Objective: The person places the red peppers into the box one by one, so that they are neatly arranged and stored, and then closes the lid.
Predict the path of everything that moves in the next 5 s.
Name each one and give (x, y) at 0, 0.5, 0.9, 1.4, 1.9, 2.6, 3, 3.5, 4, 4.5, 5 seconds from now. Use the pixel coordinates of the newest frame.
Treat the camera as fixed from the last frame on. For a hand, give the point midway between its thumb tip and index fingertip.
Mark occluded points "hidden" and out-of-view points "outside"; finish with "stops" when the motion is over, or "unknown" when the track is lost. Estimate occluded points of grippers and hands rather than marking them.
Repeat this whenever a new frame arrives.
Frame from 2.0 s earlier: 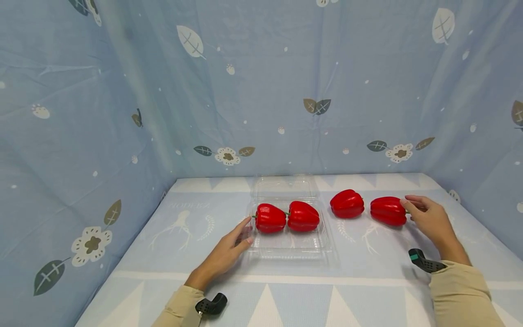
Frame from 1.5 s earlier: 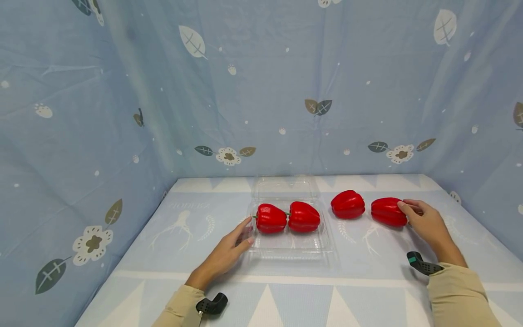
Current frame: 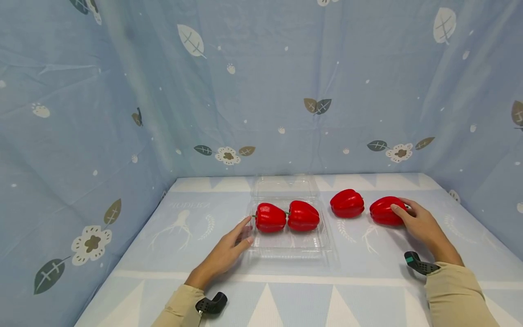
red bell pepper: (387, 211) (386, 210) (386, 211) (388, 208) (388, 208) (390, 205) (390, 201) (388, 200) (385, 199) stops
right hand: (396, 202) (394, 202) (393, 202) (397, 197) (399, 198) (400, 196) (399, 193) (396, 190) (393, 189) (390, 188) (388, 187)

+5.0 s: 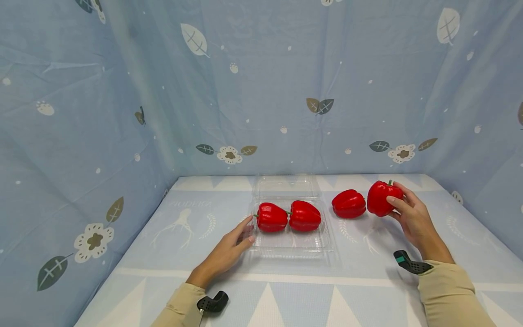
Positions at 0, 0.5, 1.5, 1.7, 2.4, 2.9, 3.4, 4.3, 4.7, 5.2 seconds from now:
red bell pepper: (383, 199) (379, 199) (358, 199) (351, 201) (340, 203) (334, 203) (329, 203) (315, 203) (308, 205) (304, 206)
right hand: (391, 188) (384, 188) (362, 189) (355, 191) (342, 193) (337, 193) (332, 193) (317, 197) (311, 199) (303, 197)

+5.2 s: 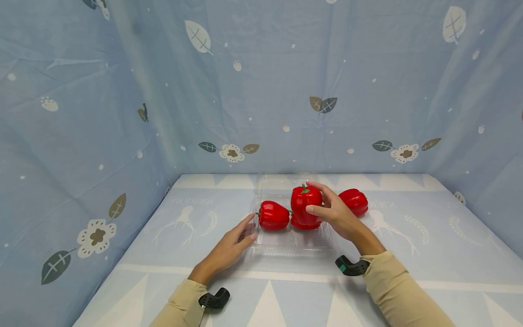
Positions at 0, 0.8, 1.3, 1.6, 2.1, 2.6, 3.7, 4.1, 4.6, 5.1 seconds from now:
red bell pepper: (306, 204) (299, 208) (292, 213) (288, 218) (282, 225) (279, 229) (276, 231) (273, 233) stops
right hand: (305, 196) (298, 196) (288, 206) (283, 211) (277, 219) (273, 224) (271, 228) (270, 228) (269, 230) (267, 233)

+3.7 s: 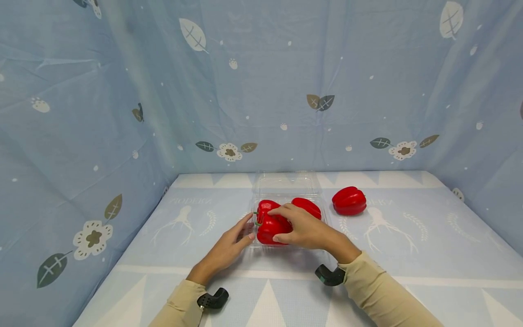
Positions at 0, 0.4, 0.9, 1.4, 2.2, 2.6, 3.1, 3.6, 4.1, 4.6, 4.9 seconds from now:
right hand: (269, 227) (268, 227) (267, 230) (265, 233) (265, 233) (265, 234) (267, 232) (286, 212) (321, 197) (350, 189) (363, 188)

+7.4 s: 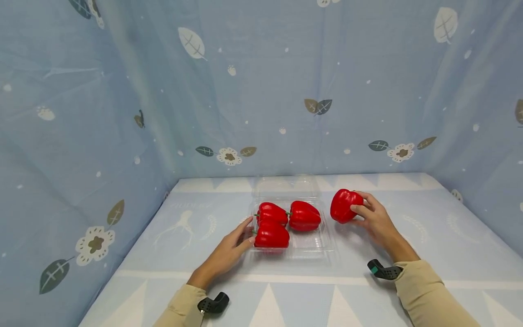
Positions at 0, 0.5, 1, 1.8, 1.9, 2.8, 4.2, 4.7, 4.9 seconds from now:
red bell pepper: (346, 205) (340, 208) (331, 211) (317, 217) (315, 219) (309, 228) (309, 235) stops
right hand: (349, 198) (343, 198) (332, 198) (314, 210) (312, 213) (305, 223) (305, 231) stops

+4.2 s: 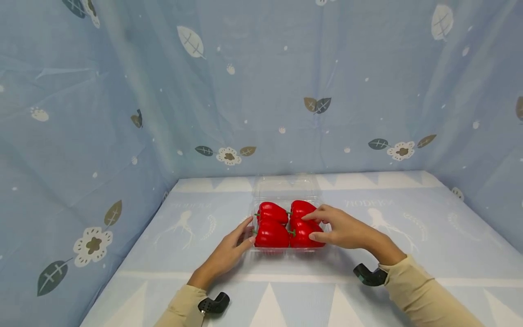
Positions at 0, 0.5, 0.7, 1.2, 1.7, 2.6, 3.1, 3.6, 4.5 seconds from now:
clear plastic box lid: (286, 185) (286, 185) (286, 185) (286, 185) (286, 185) (286, 183) (287, 171) (289, 168) (290, 174)
right hand: (305, 230) (303, 231) (303, 231) (314, 204) (323, 189) (316, 187) (318, 182) (317, 181) (323, 172)

